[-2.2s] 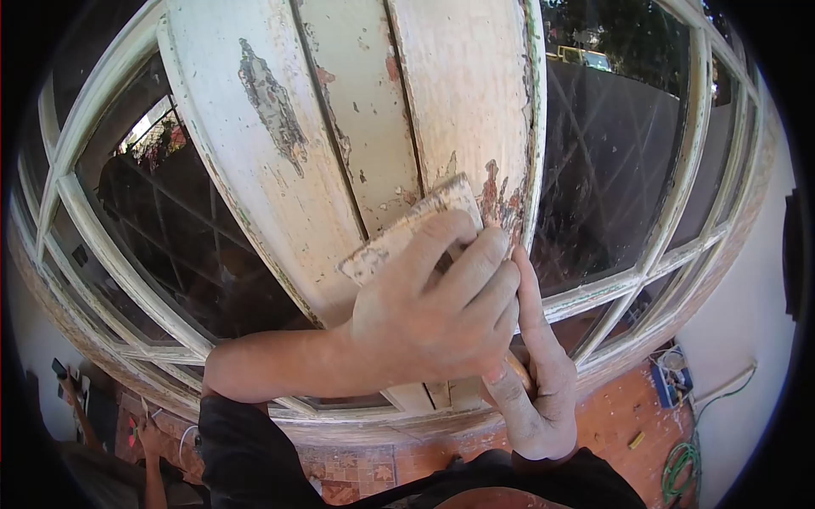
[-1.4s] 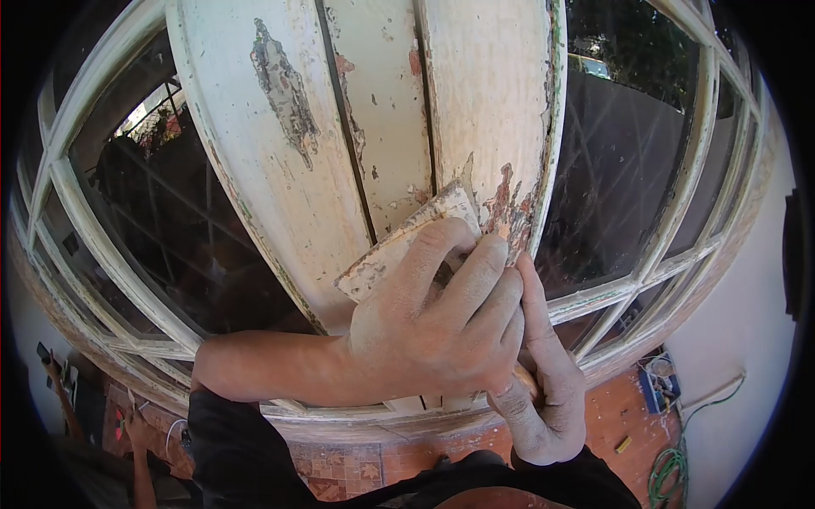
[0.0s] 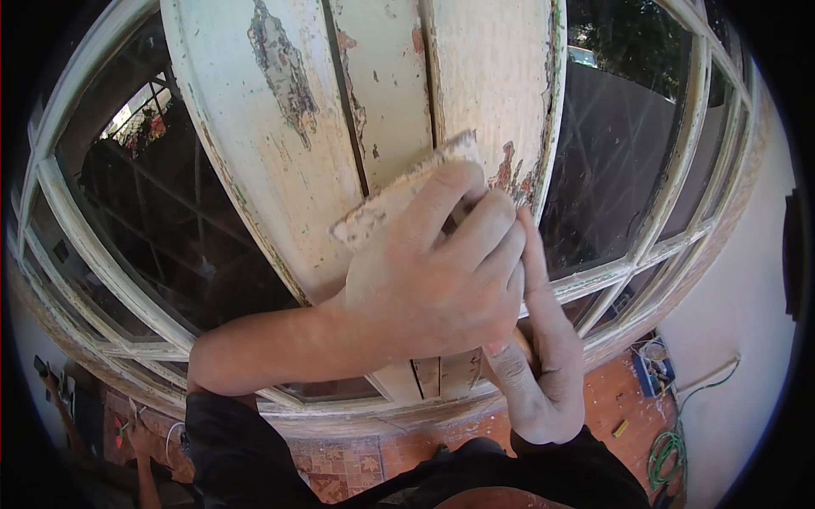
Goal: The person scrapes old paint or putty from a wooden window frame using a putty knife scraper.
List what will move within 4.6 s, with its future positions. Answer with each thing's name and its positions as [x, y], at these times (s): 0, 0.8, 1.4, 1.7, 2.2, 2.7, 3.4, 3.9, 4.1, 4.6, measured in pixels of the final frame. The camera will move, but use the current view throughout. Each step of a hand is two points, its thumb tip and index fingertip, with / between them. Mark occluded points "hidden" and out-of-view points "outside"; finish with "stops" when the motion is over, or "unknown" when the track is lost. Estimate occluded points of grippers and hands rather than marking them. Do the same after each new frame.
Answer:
wide putty knife with wooden handle: [448, 247] [452, 258] [452, 298] [450, 290] [451, 289] [460, 277] [484, 273] [494, 259] [492, 258] [471, 276]
left hand: [458, 292]/[478, 254] [464, 297]/[483, 255] [461, 320]/[478, 275] [461, 315]/[476, 274] [457, 311]/[473, 270] [471, 316]/[477, 256] [526, 315]/[512, 277] [530, 311]/[538, 279] [524, 302]/[532, 270] [498, 319]/[477, 296]
right hand: [489, 339]/[527, 224] [492, 351]/[530, 239] [484, 367]/[518, 253] [485, 362]/[517, 251] [477, 366]/[515, 253] [479, 355]/[519, 256] [522, 358]/[564, 270] [512, 343]/[549, 264] [517, 344]/[551, 268] [508, 341]/[549, 267]

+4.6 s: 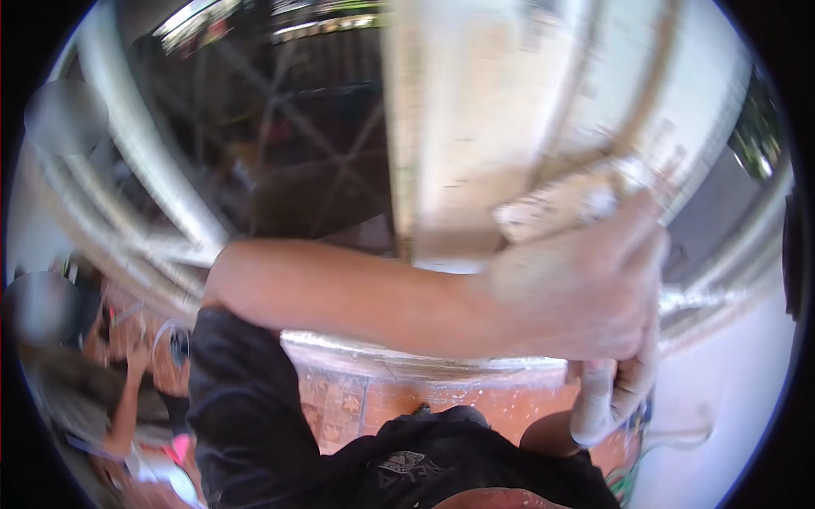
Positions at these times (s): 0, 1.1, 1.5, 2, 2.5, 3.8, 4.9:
wide putty knife with wooden handle: [590, 257] [591, 272] [595, 263] [604, 249] [598, 257] [610, 228] [687, 351]
left hand: [602, 309]/[594, 280] [586, 310]/[597, 276] [596, 297]/[608, 267] [602, 295]/[603, 260] [595, 296]/[600, 268] [613, 276]/[615, 244] [609, 290]/[621, 220]
right hand: [613, 333]/[650, 274] [599, 365]/[664, 285] [599, 354]/[666, 276] [609, 354]/[660, 270] [598, 351]/[658, 273] [612, 325]/[667, 241] [658, 391]/[664, 369]

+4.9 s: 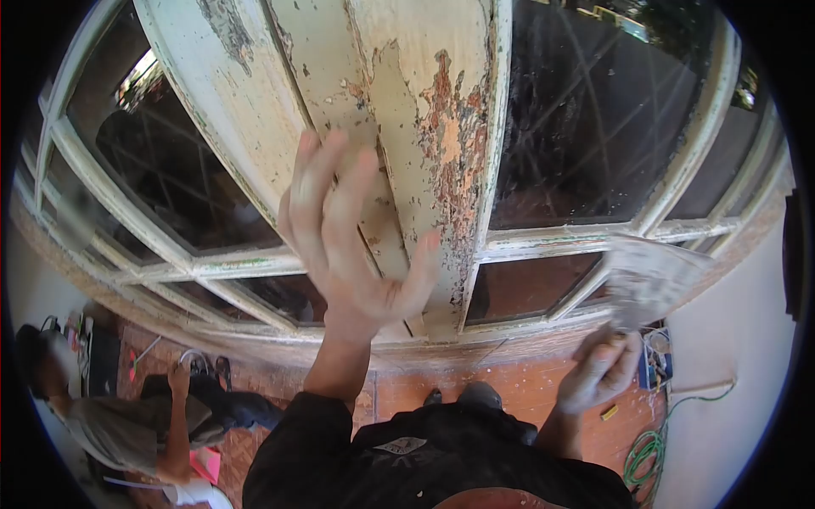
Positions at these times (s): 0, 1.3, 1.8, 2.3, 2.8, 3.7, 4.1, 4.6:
wide putty knife with wooden handle: [641, 295] [685, 240] [681, 244] stops
left hand: [438, 229]/[371, 152] [391, 127]/[282, 69] [397, 154]/[287, 108] [490, 151]/[374, 87] [475, 299]/[447, 281] [438, 376]/[416, 359] [451, 330]/[421, 310] [525, 378]/[526, 376]
right hand: [604, 349]/[613, 320] [660, 252]/[660, 246] [652, 256]/[648, 258] [652, 260]/[656, 251] [651, 260]/[648, 254] [655, 257]/[656, 246] [655, 259]/[653, 247] [655, 261]/[651, 253]

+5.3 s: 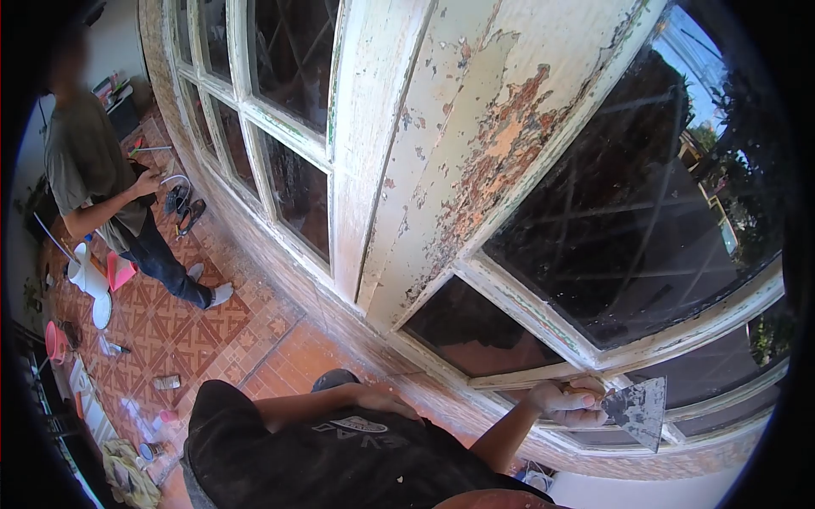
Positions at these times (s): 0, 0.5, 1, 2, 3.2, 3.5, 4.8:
wide putty knife with wooden handle: [624, 406] [620, 406] [614, 409] [442, 362] [334, 254] [331, 250] [372, 135]
left hand: [415, 416]/[421, 424] [408, 414]/[416, 423] [431, 412]/[435, 401] [454, 392]/[448, 369] [345, 294]/[343, 259] [342, 285]/[348, 246] [329, 204]/[415, 83]
right hand: [591, 399]/[600, 392] [591, 398]/[598, 392] [580, 401]/[589, 398] outside [345, 487]/[350, 488] [417, 438]/[417, 447] [340, 210]/[419, 163]

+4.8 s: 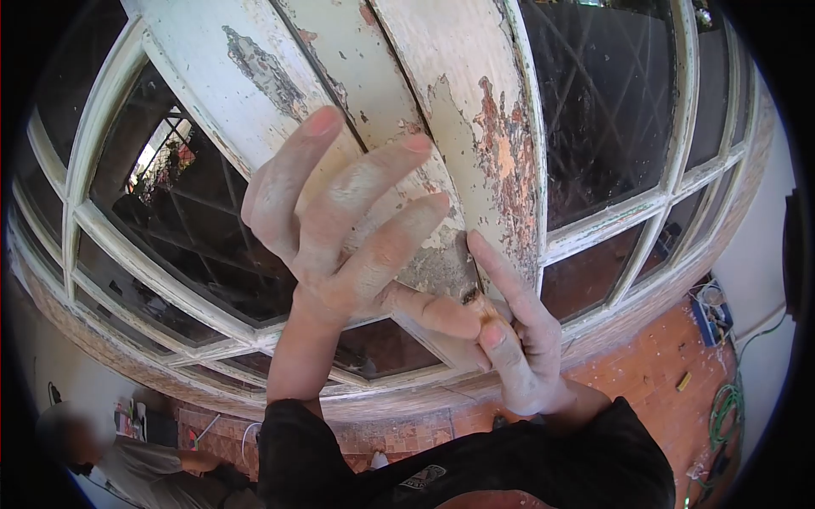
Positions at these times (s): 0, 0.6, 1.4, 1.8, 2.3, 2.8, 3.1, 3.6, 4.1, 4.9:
wide putty knife with wooden handle: [439, 265] [423, 249] [446, 227] [449, 220] [446, 227] [450, 223] [452, 224] [456, 216] [456, 224] [465, 222]
left hand: [482, 338]/[428, 198] [413, 226]/[420, 224] [443, 205]/[469, 197] [450, 207]/[477, 192] [435, 206]/[467, 192] [447, 205]/[471, 183] [448, 203]/[473, 185] [454, 205]/[478, 182] [446, 206]/[475, 188] [455, 217]/[472, 183]
right hand: [483, 332]/[474, 241] [459, 348]/[451, 268] [482, 338]/[467, 260] [485, 319]/[469, 248] [486, 323]/[471, 246] [493, 322]/[475, 241] [493, 317]/[476, 243] [494, 308]/[476, 238] [500, 310]/[474, 237] [510, 313]/[481, 240]

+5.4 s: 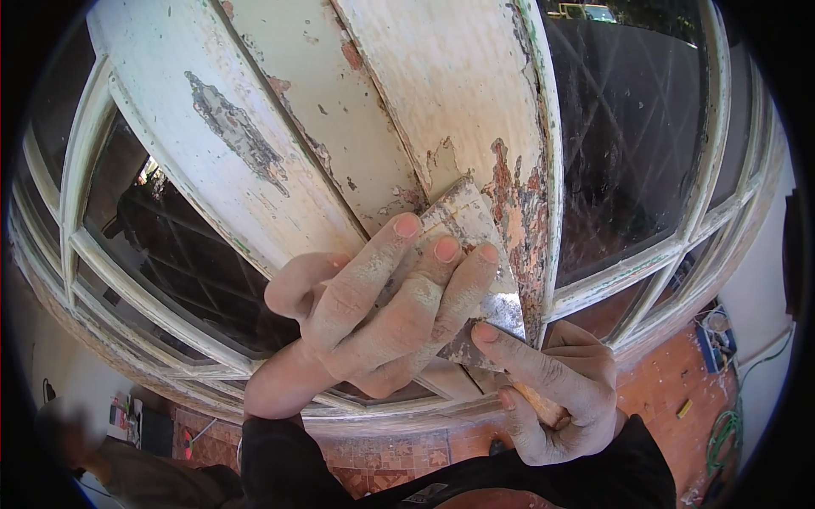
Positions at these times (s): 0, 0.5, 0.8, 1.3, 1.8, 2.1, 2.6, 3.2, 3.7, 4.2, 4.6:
wide putty knife with wooden handle: [466, 299] [464, 307] [462, 301] [454, 295] [448, 254] [448, 275] [452, 279] [452, 292] [448, 282] [449, 284] [427, 241]
left hand: [458, 294]/[473, 258] [459, 297]/[477, 266] [458, 295]/[478, 266] [465, 291]/[478, 260] [468, 249]/[475, 215] [444, 254]/[467, 230] [450, 259]/[469, 234] [442, 279]/[465, 253] [442, 266]/[465, 243] [443, 264]/[467, 241] [422, 220]/[450, 186]
right hand: [510, 383]/[482, 323] [506, 393]/[475, 334] [501, 397]/[475, 332] [489, 396]/[472, 329] [483, 350]/[462, 286] [486, 374]/[465, 300] [489, 379]/[463, 310] [494, 390]/[461, 325] [494, 383]/[462, 316] [489, 381]/[461, 313] [471, 354]/[451, 273]

